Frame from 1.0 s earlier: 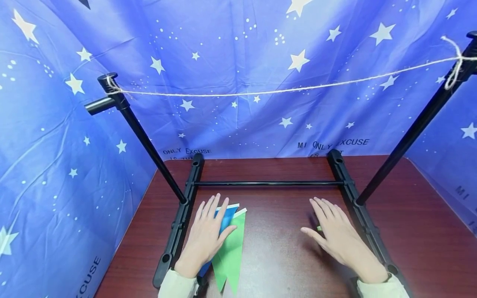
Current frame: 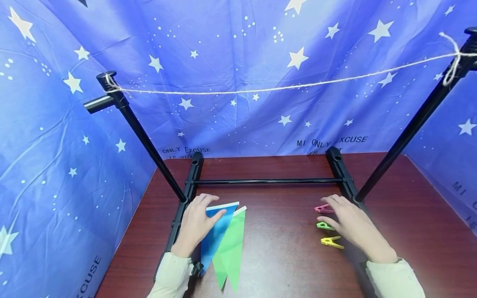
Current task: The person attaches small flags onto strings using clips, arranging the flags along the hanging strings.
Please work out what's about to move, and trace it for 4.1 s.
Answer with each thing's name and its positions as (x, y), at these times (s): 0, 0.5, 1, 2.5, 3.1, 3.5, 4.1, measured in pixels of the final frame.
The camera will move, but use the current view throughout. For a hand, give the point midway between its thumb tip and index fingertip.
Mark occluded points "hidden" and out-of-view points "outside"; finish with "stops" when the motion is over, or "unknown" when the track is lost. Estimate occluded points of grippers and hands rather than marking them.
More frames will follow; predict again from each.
pink clothespin: (323, 209) (323, 209) (323, 209) (321, 208) (318, 201) (316, 197) (311, 193)
right hand: (324, 211) (328, 209) (327, 210) (331, 213) (328, 204) (326, 200) (320, 193)

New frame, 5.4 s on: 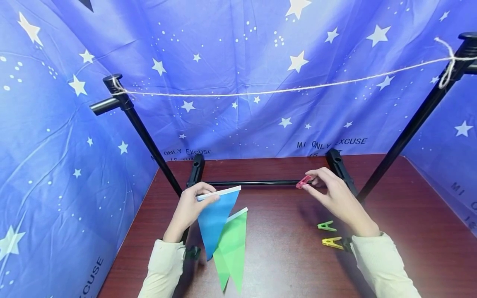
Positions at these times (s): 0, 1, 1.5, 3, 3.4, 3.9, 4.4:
blue triangular flag: (215, 216) (218, 193) (214, 191) (201, 167) (198, 162) (200, 153) (193, 142)
pink clothespin: (303, 182) (283, 168) (268, 159) (222, 132) (210, 124) (199, 113) (193, 103)
left hand: (220, 196) (215, 185) (212, 180) (198, 154) (196, 147) (197, 138) (184, 126)
right hand: (309, 183) (285, 171) (271, 161) (222, 134) (209, 128) (200, 113) (192, 101)

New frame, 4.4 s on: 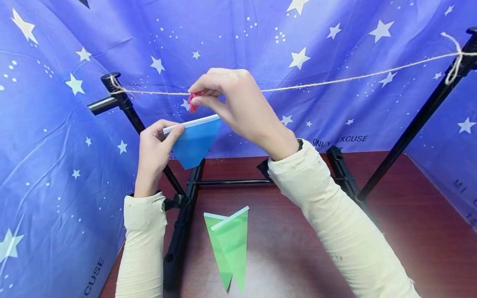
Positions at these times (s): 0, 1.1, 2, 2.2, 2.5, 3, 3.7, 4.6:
blue triangular flag: (194, 142) (182, 127) (180, 124) (180, 124) (179, 124) (179, 124) (178, 127) (182, 126)
pink clothespin: (194, 102) (179, 87) (180, 97) (179, 98) (178, 99) (177, 97) stops
left hand: (185, 125) (170, 104) (166, 99) (164, 98) (163, 99) (163, 99) (159, 101) (145, 115)
right hand: (192, 100) (177, 82) (177, 92) (176, 93) (175, 94) (173, 93) (177, 81) (199, 88)

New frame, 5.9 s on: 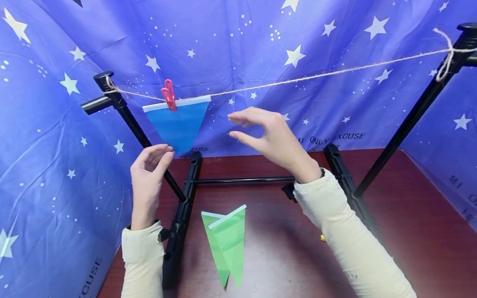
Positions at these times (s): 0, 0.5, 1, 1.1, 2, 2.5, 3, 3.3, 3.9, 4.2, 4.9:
green triangular flag: (212, 242) (212, 242) (212, 242) (212, 242) (212, 242) (212, 242) (212, 242) (212, 242) (217, 250) stops
left hand: (173, 151) (188, 164) (204, 175) (206, 178) (220, 195) (225, 202) (228, 209) (227, 213) stops
right hand: (233, 129) (252, 152) (272, 164) (275, 167) (307, 193) (314, 202) (323, 211) (327, 214) (328, 219) (330, 222) (332, 226)

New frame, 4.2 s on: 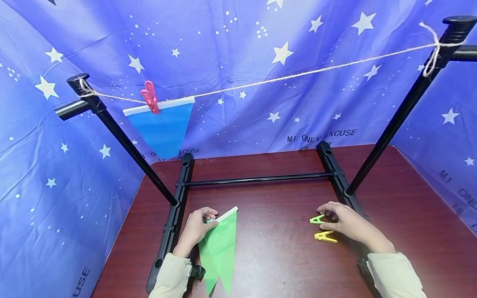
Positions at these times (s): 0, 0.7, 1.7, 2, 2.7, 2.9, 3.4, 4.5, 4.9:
green triangular flag: (223, 242) (223, 239) (227, 236) (228, 235) (226, 235) (221, 235) (222, 229) (222, 212) (223, 206)
green clothespin: (317, 219) (317, 219) (316, 213) (314, 211) (314, 206) (313, 204) (310, 198) (305, 185) (301, 178)
left hand: (220, 220) (220, 218) (222, 220) (222, 219) (219, 217) (218, 215) (220, 212) (220, 199) (221, 192)
right hand: (322, 221) (325, 225) (322, 217) (321, 214) (318, 209) (317, 205) (316, 200) (309, 188) (307, 180)

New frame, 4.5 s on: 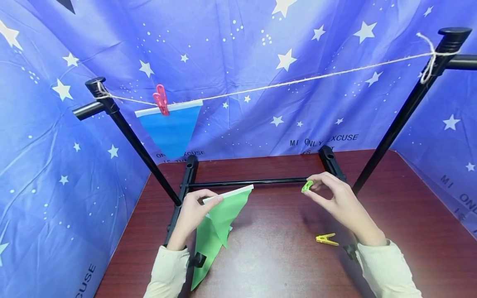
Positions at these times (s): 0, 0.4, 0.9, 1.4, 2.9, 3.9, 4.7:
green triangular flag: (226, 211) (227, 205) (231, 192) (235, 187) (240, 159) (246, 141) (251, 135)
green clothespin: (307, 186) (304, 179) (298, 170) (293, 165) (279, 119) (267, 91) (254, 88)
left hand: (224, 199) (225, 192) (227, 184) (230, 177) (236, 147) (240, 128) (246, 119)
right hand: (311, 190) (309, 181) (304, 172) (300, 167) (289, 117) (276, 84) (259, 82)

